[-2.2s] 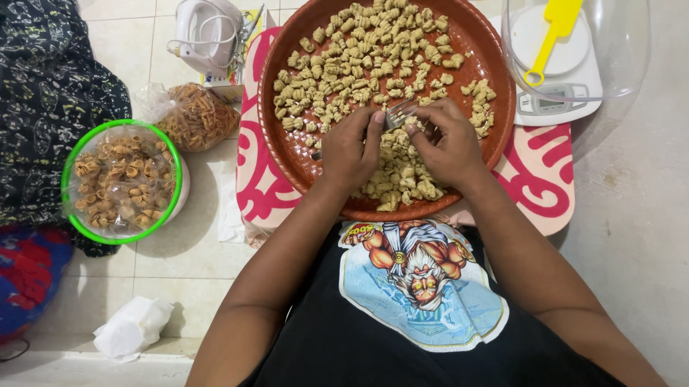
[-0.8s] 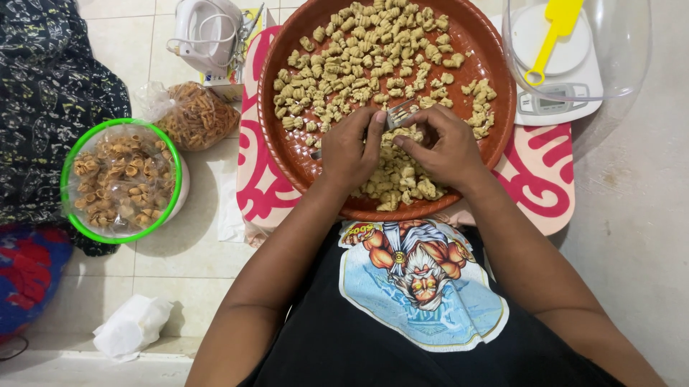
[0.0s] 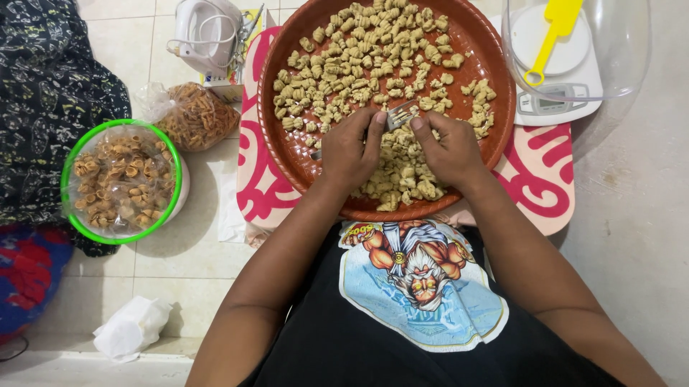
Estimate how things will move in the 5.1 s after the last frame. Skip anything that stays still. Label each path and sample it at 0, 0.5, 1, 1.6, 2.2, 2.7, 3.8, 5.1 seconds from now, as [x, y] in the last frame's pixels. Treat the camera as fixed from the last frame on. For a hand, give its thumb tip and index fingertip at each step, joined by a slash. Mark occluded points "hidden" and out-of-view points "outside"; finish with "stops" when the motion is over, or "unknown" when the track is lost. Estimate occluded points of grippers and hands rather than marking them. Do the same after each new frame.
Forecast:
small beige dough piece: [417, 117] [417, 125] [413, 123] [427, 104] stops
right hand: [417, 118]/[425, 149] [410, 130]/[411, 128] [412, 132]/[412, 117] [421, 118]/[431, 94] [396, 150]/[406, 153] [404, 134]/[416, 153] [391, 152]/[401, 156] [423, 177]/[419, 161]

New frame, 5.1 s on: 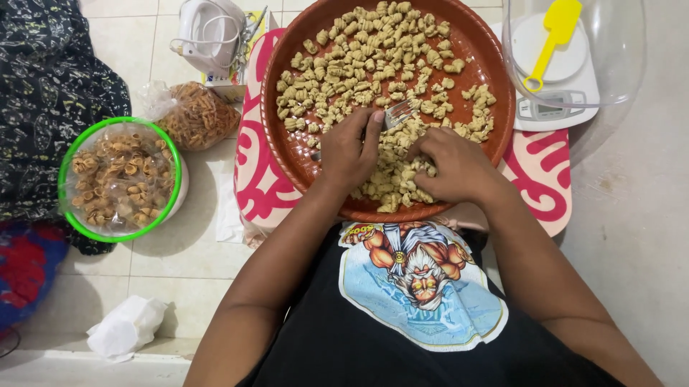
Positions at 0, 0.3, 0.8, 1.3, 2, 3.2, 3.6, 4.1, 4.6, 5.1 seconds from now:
small beige dough piece: hidden [427, 165] [435, 141] [440, 138] [440, 130] [469, 126] [465, 129] [442, 127] [439, 133] [437, 138]
right hand: [422, 177]/[418, 161] [418, 169]/[418, 158] [437, 145]/[427, 146] [441, 135]/[446, 156] [435, 134]/[430, 122] [467, 122]/[456, 145] [461, 128]/[450, 136] [441, 135]/[430, 120] [460, 121]/[443, 139] [427, 139]/[425, 138]

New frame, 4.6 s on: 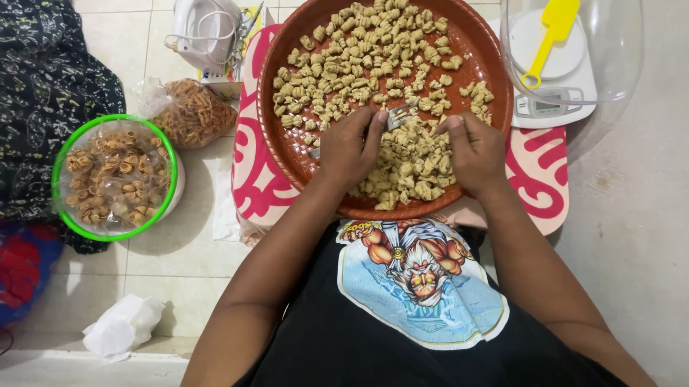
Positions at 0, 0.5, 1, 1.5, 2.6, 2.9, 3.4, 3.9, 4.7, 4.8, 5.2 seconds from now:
right hand: [457, 117]/[440, 136] [424, 136]/[423, 134] [435, 123]/[429, 122] [431, 128]/[430, 111] [429, 133]/[429, 132] [427, 132]/[435, 144] [431, 125]/[430, 117] [441, 123]/[439, 135] [435, 123]/[433, 119] [436, 121]/[435, 113] [434, 125]/[431, 113]

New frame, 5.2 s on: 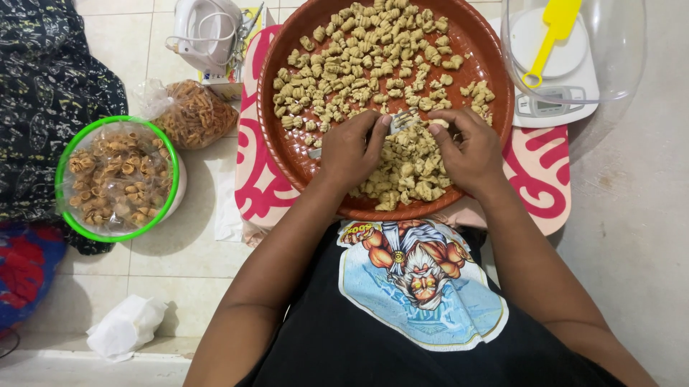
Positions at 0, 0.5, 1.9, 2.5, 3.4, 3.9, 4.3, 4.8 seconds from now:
small beige dough piece: [439, 124] [438, 125] [447, 128] [446, 122] [466, 121] [459, 122] [453, 122] [452, 124]
right hand: [435, 125]/[432, 113] [432, 123]/[427, 116] [438, 125]/[440, 135] [439, 120]/[432, 114] [456, 112]/[452, 127] [453, 113]/[449, 143] [439, 122]/[441, 123] [443, 119]/[439, 124]

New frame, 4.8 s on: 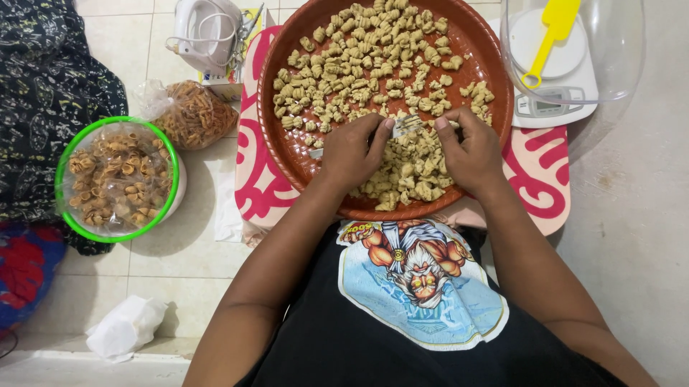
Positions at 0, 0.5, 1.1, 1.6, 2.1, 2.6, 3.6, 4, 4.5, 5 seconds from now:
small beige dough piece: [452, 125] [456, 118] [445, 121] [451, 120] [458, 120] [463, 120] [474, 121] [454, 120] [448, 122] [442, 125]
right hand: [443, 120]/[439, 125] [453, 115]/[447, 105] [444, 126]/[430, 120] [452, 120]/[445, 145] [462, 120]/[454, 143] [448, 117]/[454, 148] [472, 117]/[464, 122] [451, 120]/[439, 120] [452, 112]/[442, 137] [440, 124]/[440, 130]

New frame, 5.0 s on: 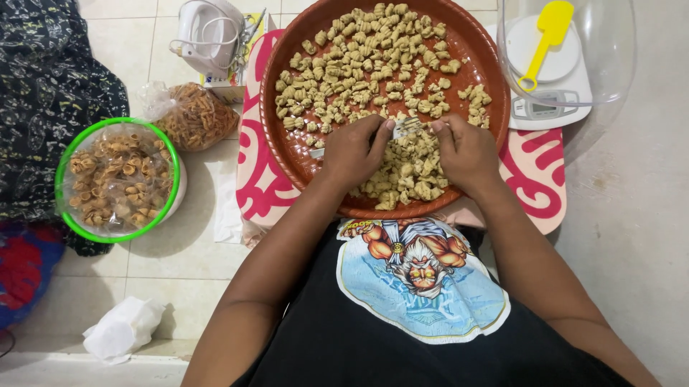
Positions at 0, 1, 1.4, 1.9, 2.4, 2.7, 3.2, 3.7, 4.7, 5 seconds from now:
small beige dough piece: [439, 125] [464, 122] [460, 122] [468, 120] [434, 126] [442, 131] [457, 116] [451, 119] [441, 124] [444, 128]
right hand: [437, 124]/[437, 130] [455, 113]/[452, 126] [454, 117]/[447, 125] [462, 119]/[452, 126] [434, 131]/[425, 125] [436, 132]/[453, 155] [451, 118]/[449, 132] [460, 119]/[460, 158] [441, 128]/[437, 115] [436, 125]/[437, 131]

